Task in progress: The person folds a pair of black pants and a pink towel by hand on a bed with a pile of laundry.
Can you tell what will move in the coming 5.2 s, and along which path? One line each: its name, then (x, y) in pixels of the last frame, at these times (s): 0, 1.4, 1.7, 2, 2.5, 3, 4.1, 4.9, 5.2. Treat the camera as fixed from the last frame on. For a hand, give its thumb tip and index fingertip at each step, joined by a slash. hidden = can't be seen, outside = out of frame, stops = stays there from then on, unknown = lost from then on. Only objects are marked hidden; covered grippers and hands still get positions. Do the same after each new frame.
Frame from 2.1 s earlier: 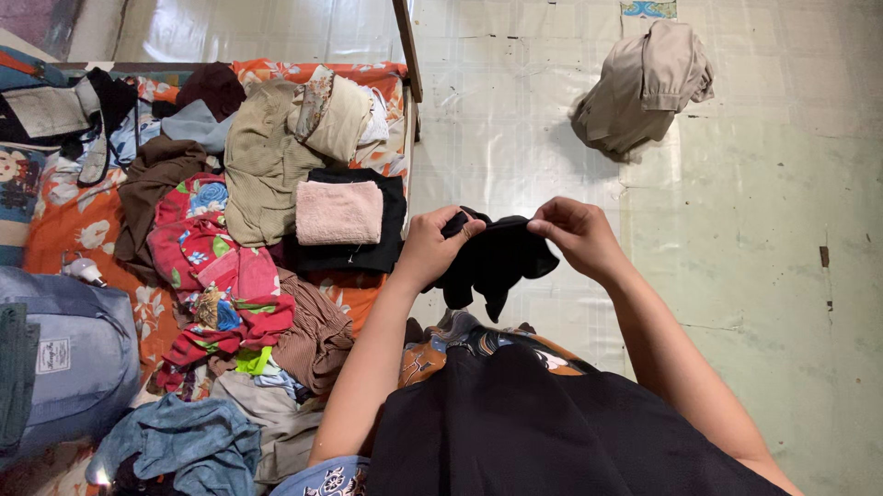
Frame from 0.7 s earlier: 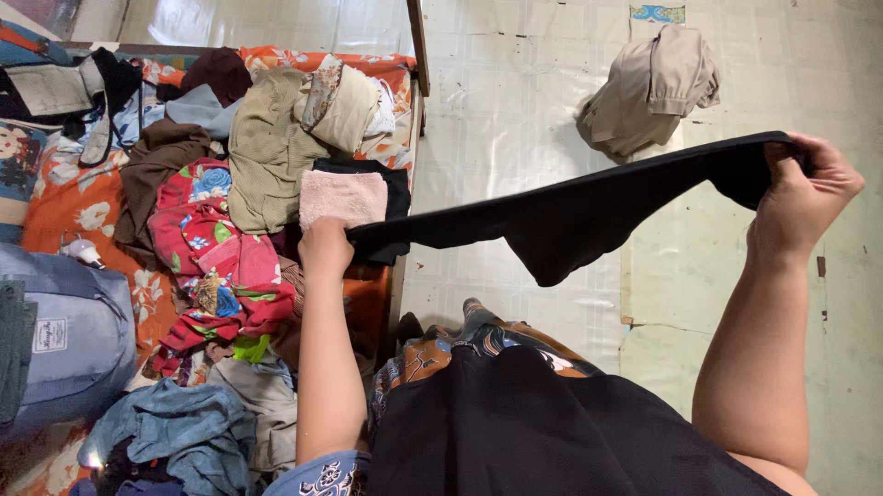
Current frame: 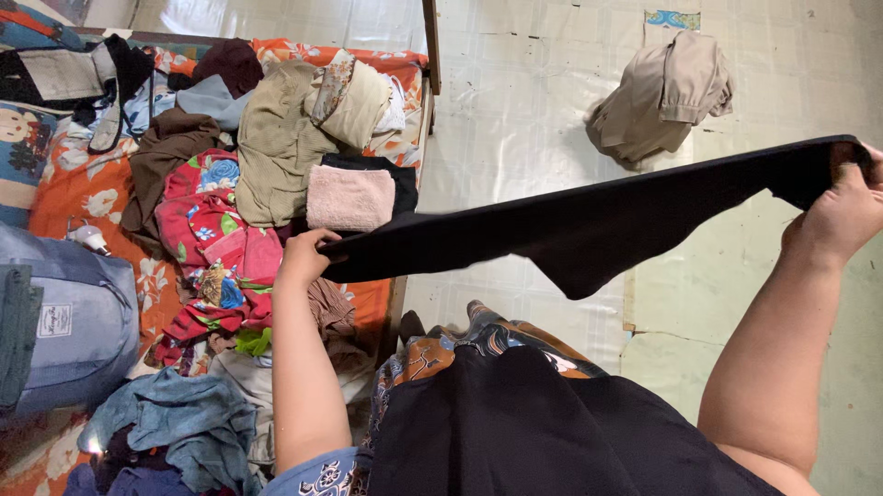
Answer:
black pants: (586, 227) (508, 219) (504, 206) (484, 213) (491, 232) (508, 222) (654, 175) (556, 228) (556, 201)
left hand: (341, 258)/(333, 241) (303, 188)/(302, 185) (353, 166)/(354, 157) (470, 167)/(479, 153) (502, 179)/(490, 156) (482, 195)/(484, 176) (371, 240)/(374, 230) (534, 219)/(536, 197) (500, 220)/(503, 210)
right hand: (840, 156)/(844, 152) (709, 182)/(705, 184) (661, 180)/(659, 179) (573, 190)/(577, 174) (508, 185)/(505, 168) (516, 179)/(507, 162) unknown

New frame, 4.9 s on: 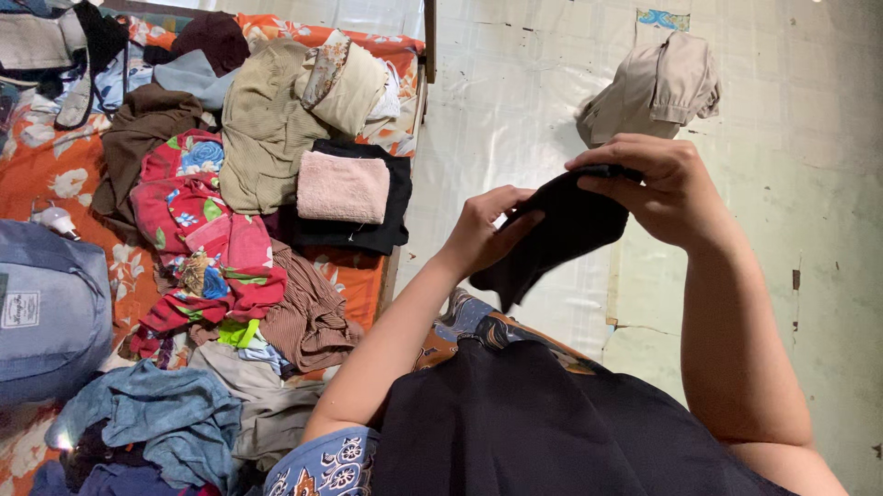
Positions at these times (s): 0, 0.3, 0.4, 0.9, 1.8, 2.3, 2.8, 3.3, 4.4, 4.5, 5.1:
black pants: (563, 227) (562, 200) (572, 182) (627, 172) (560, 206) (513, 203) (491, 218) (500, 243) (526, 220) (524, 219) (519, 186)
left hand: (539, 217)/(542, 195) (501, 216)/(505, 206) (470, 216)/(471, 208) (397, 247)/(399, 240) (381, 221)/(381, 229) (447, 203)/(453, 192) (489, 216)/(489, 202) (490, 221)/(494, 210) (408, 220)/(424, 201) (393, 213)/(411, 192) (370, 168)/(370, 155)
right hand: (584, 185)/(576, 167) (612, 162)/(609, 146) (654, 140)/(661, 119) (804, 67)/(805, 54) (747, 123)/(742, 118) (606, 163)/(612, 158) (510, 231)/(501, 208) (530, 218)/(524, 205) (650, 185)/(637, 186) (651, 184)/(643, 182) (689, 169)/(692, 172)

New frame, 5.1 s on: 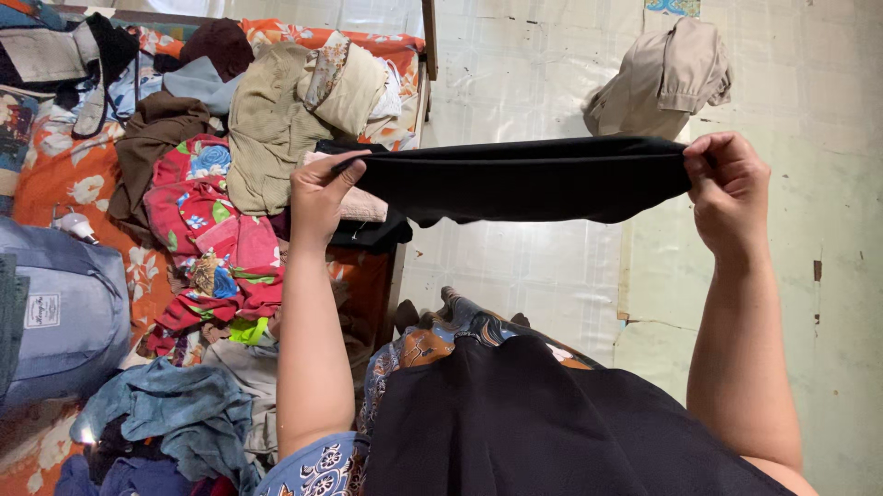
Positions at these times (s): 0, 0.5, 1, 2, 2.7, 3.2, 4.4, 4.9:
black pants: (513, 179) (559, 204) (560, 203) (488, 204) (507, 224) (482, 194) (552, 209) (518, 190)
left hand: (365, 167)/(364, 154) (383, 217)/(421, 205) (395, 222)/(392, 216) (335, 180)/(316, 177) (328, 194)/(326, 176) (380, 141)/(370, 130) (421, 229)/(419, 214) (416, 170)/(445, 167)
right hand: (688, 155)/(691, 158) (739, 145)/(720, 153) (736, 172)/(707, 175) (666, 182)/(676, 166) (700, 213)/(684, 189) (615, 140)/(616, 149) (691, 148)/(678, 140) (639, 124)/(638, 111)

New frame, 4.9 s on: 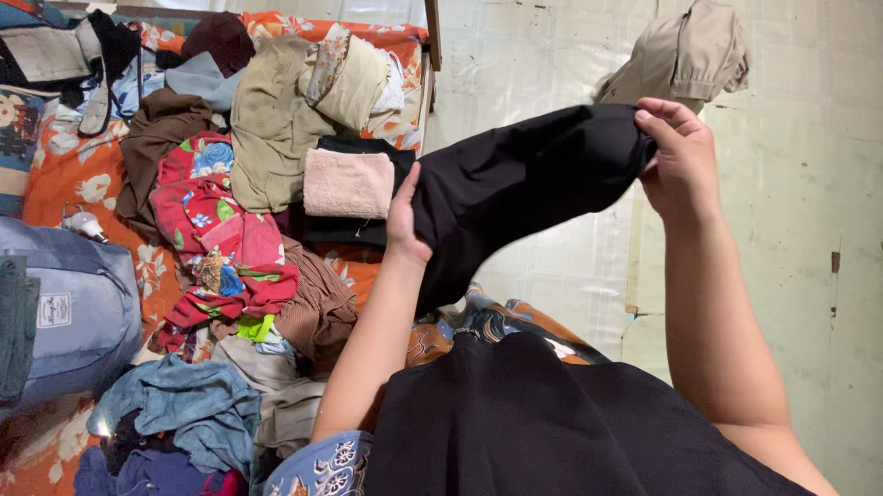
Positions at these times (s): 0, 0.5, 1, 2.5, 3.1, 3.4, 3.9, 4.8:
black pants: (517, 182) (502, 175) (488, 201) (498, 205) (495, 216) (498, 211) (476, 184) (364, 176)
left hand: (413, 164)/(443, 160) (488, 165)/(495, 159) (480, 172)/(480, 163) (419, 169)/(424, 167) (446, 157)/(448, 157) (449, 174)/(454, 151) (442, 126)/(444, 104) (407, 189)/(429, 194)
right hand: (641, 112)/(640, 99) (526, 164)/(527, 150) (499, 226)/(500, 184) (543, 192)/(539, 175) (551, 202)/(521, 188) (505, 210)/(514, 184) (487, 143)/(494, 155) (361, 175)/(366, 190)

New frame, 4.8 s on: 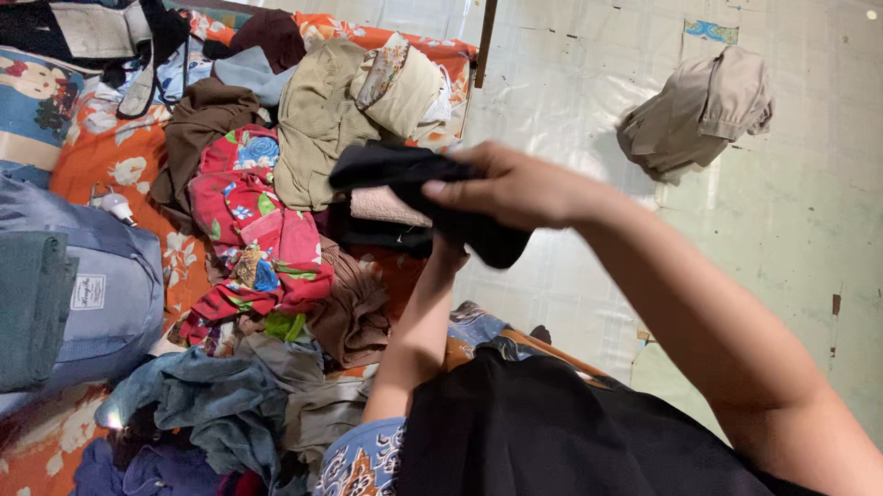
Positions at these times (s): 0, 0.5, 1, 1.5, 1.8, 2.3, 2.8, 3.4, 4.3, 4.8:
black pants: (430, 193) (402, 221) (470, 203) (480, 230) (477, 236) (546, 179) (470, 233) (476, 224) (490, 231) (501, 232)
left hand: (434, 196)/(452, 202) (397, 201)/(448, 167) (370, 221)/(431, 177) (386, 235)/(455, 193) (370, 231)/(440, 188) (427, 218)/(468, 212) (443, 204)/(478, 195) (393, 218)/(455, 183) (403, 221)/(463, 195) (424, 219)/(469, 201)
right hand: (431, 193)/(427, 206) (408, 177)/(396, 205) (534, 123)/(508, 141) (554, 150)/(516, 164) (546, 177)/(535, 181) (523, 191)/(532, 162) (447, 312)/(408, 278) (506, 189)/(493, 179) (525, 203)/(522, 202) (525, 201)/(521, 205)

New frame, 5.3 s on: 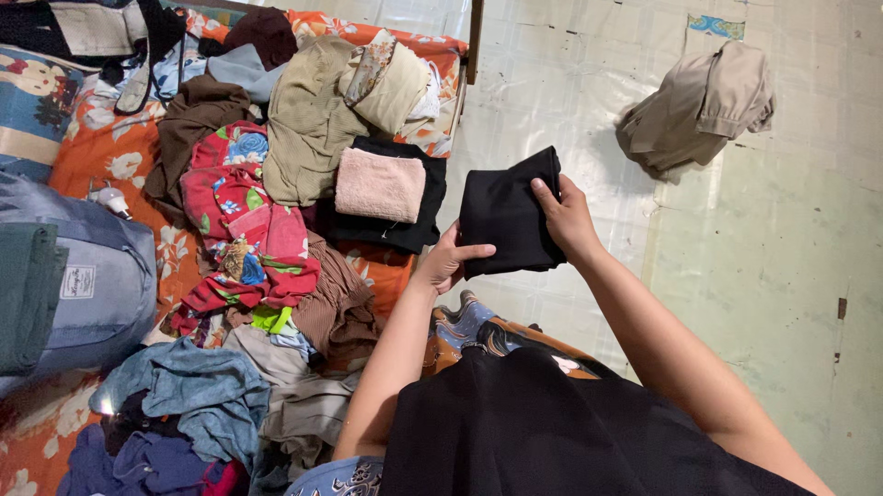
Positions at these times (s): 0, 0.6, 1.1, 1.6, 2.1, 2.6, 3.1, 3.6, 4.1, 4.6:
black pants: (510, 218) (487, 213) (447, 205) (405, 173) (406, 182) (399, 175) stops
left hand: (490, 250)/(485, 214) (443, 225)/(466, 224) (417, 207)/(419, 200) (378, 187)/(378, 182) (387, 210)/(377, 205) (414, 220)/(402, 195) (418, 230)/(390, 204) (405, 286)/(364, 286) (369, 327)/(334, 340) (321, 317)/(299, 320)
right hand: (536, 181)/(533, 183) (498, 220)/(496, 188) (473, 205)/(466, 186) (439, 176)/(453, 150) (443, 193)/(457, 163) (432, 226)/(419, 193) (450, 224)/(434, 190) (438, 228)/(412, 198) (379, 248)/(347, 227) (325, 278)/(292, 263)

